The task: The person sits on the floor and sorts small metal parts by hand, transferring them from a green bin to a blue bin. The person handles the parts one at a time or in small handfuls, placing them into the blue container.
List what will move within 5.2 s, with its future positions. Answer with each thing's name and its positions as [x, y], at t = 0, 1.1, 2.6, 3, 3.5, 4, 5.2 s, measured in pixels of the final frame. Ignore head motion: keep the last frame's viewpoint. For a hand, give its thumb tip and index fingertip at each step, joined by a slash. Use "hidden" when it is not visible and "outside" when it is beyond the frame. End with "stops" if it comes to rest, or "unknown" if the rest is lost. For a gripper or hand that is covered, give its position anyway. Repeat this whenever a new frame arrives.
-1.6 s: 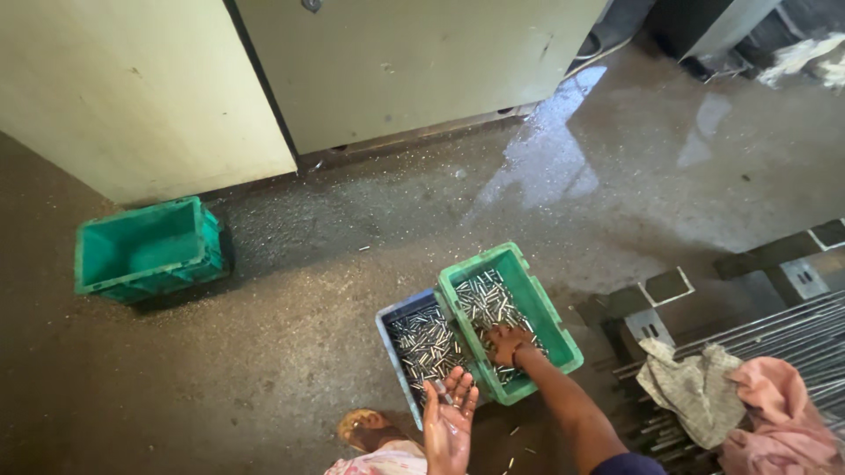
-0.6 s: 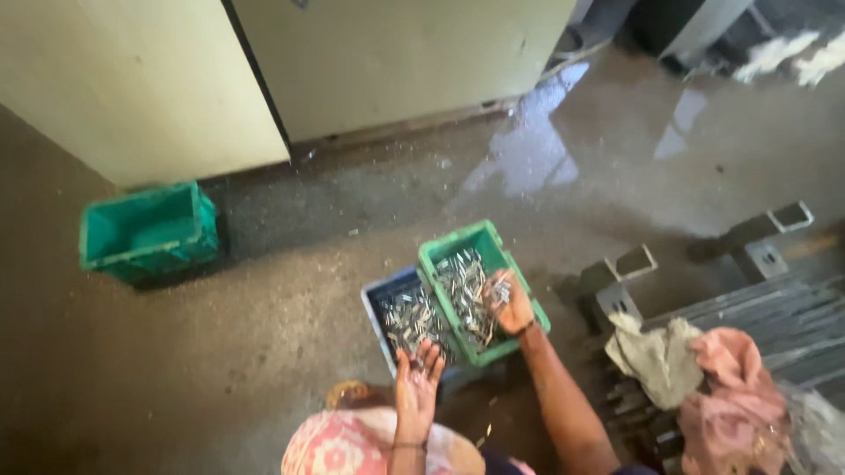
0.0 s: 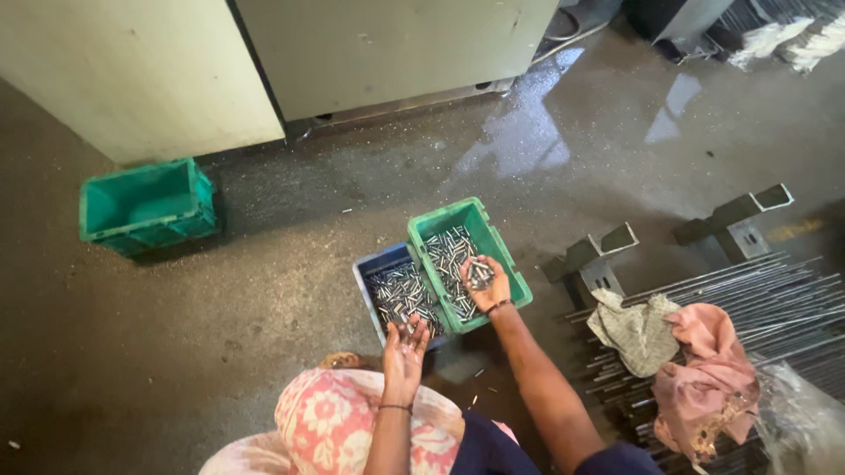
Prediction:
handful of small metal pins: [479, 274] [398, 346] [401, 349] [401, 355] [405, 356] [397, 350] [404, 360]
left hand: [389, 324]/[402, 325] [379, 327]/[393, 324] [384, 324]/[402, 330] [383, 326]/[412, 334] [390, 326]/[411, 333] [376, 328]/[395, 330] [389, 327]/[412, 338]
right hand: [488, 252]/[481, 254] [417, 324]/[416, 304] [396, 361]/[391, 342] [417, 334]/[409, 325] [415, 330]/[411, 324] [402, 360]/[410, 345] [413, 331]/[411, 328]

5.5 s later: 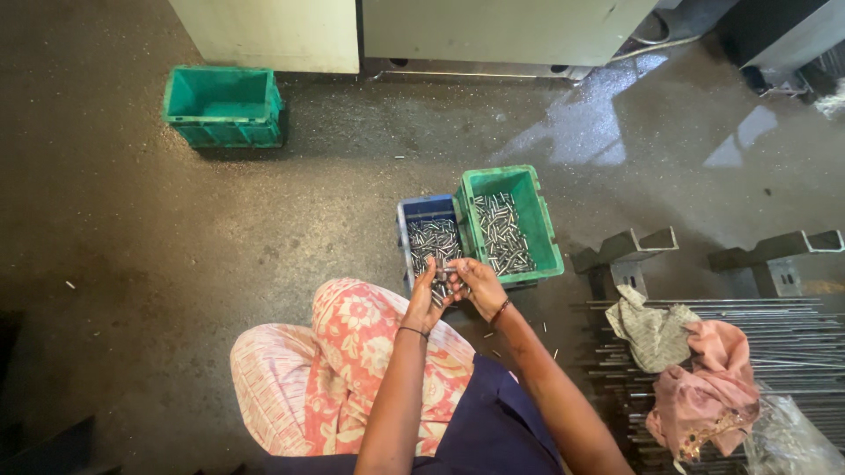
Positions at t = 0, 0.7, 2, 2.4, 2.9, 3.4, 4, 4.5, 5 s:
left hand: [430, 259]/[449, 268] [415, 258]/[432, 268] [418, 257]/[435, 262] [414, 257]/[443, 253] [425, 259]/[444, 264] [427, 258]/[452, 261] [410, 260]/[437, 257] [415, 255]/[445, 248] [415, 258]/[444, 252]
right hand: [460, 265]/[450, 267] [457, 273]/[452, 273] [445, 274]/[456, 256] [445, 272]/[451, 267] [448, 269]/[444, 266] [444, 268]/[442, 267] [467, 237]/[457, 242] [436, 282]/[436, 266] [443, 271]/[441, 260]

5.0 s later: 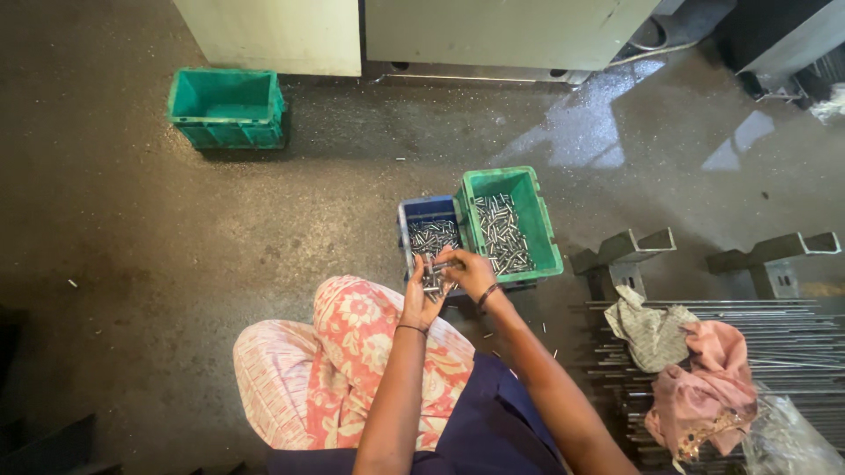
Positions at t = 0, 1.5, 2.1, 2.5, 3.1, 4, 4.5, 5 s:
left hand: [417, 256]/[446, 251] [421, 258]/[442, 260] [403, 258]/[422, 251] [404, 256]/[421, 254] [422, 255]/[445, 255] stops
right hand: [445, 270]/[443, 259] [446, 266]/[445, 255] [458, 247]/[463, 231] [439, 283]/[438, 273] [443, 266]/[439, 264] [444, 272]/[441, 269] [458, 254]/[445, 263] [434, 279]/[437, 274]

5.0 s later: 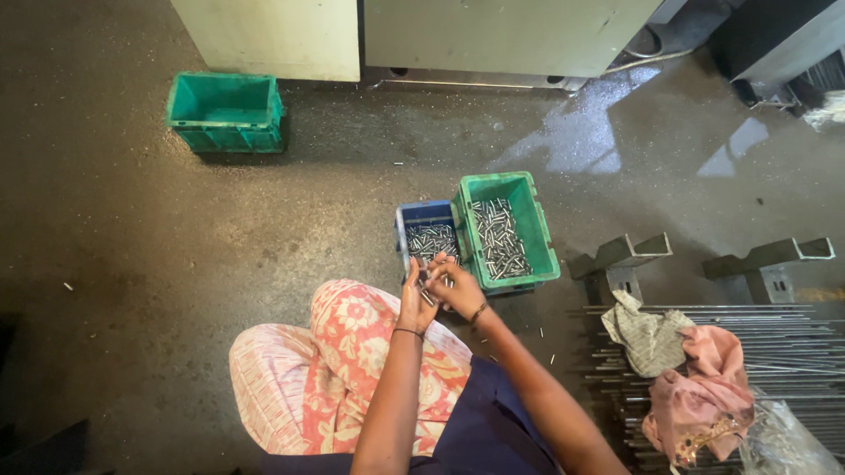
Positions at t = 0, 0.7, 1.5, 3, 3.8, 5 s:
right hand: [431, 282]/[433, 277] [448, 266]/[440, 268] stops

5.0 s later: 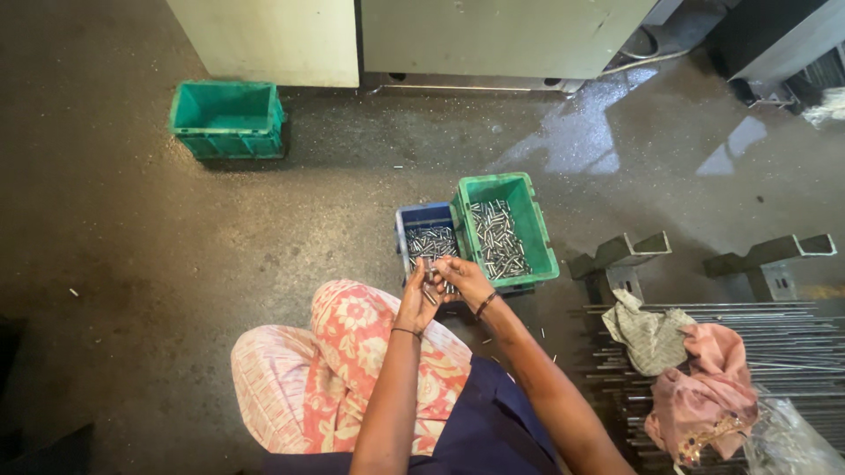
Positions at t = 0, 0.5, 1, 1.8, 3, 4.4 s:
small metal ring gauge: [429, 268] [428, 270] [429, 266] [432, 269] hidden [408, 276]
left hand: [419, 260]/[442, 261] [417, 258]/[446, 260] [418, 261]/[434, 264] [422, 261]/[443, 264] [457, 272]/[468, 276] [393, 266]/[410, 258]
right hand: [440, 267]/[435, 268] [443, 270]/[438, 278] [440, 272]/[435, 264] [440, 275]/[437, 272] [483, 261]/[479, 263] [423, 259]/[421, 251]

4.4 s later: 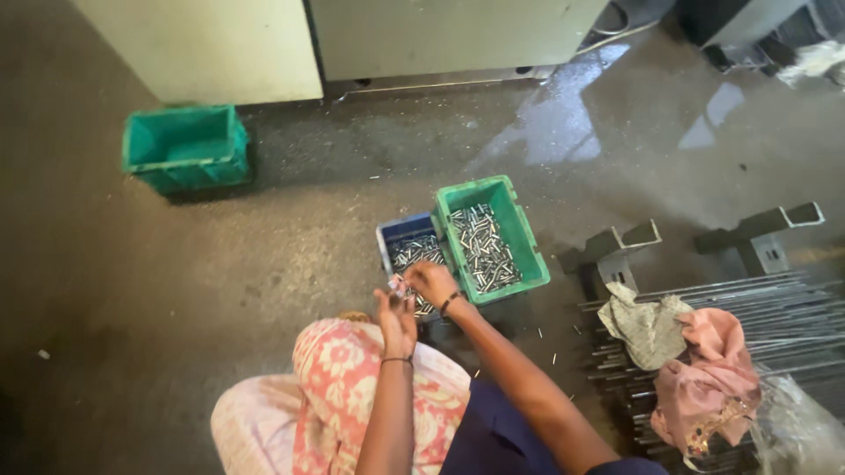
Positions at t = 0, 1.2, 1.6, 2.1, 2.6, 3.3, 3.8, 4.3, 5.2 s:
handful of small metal pins: hidden hidden hidden [475, 273] [506, 237] [516, 242] [465, 279] [421, 307] [426, 317]
small metal ring gauge: [395, 300] [420, 280] [421, 281] [423, 284] [419, 284] [420, 291] [434, 284] [417, 290] [425, 294]
left hand: [377, 291]/[395, 280] [402, 268]/[418, 266] [403, 270]/[418, 268] [406, 272]/[422, 272] [403, 274]/[417, 275] [403, 283]/[417, 283] [417, 282]/[429, 273] [404, 288]/[412, 285] [410, 289]/[433, 288]
right hand: [407, 283]/[404, 274] [459, 258]/[464, 244] [469, 289]/[465, 267] [463, 282]/[467, 273] [519, 217]/[513, 221] [529, 219]/[520, 218] [482, 263]/[471, 260] [432, 289]/[429, 281] [443, 290]/[438, 286]

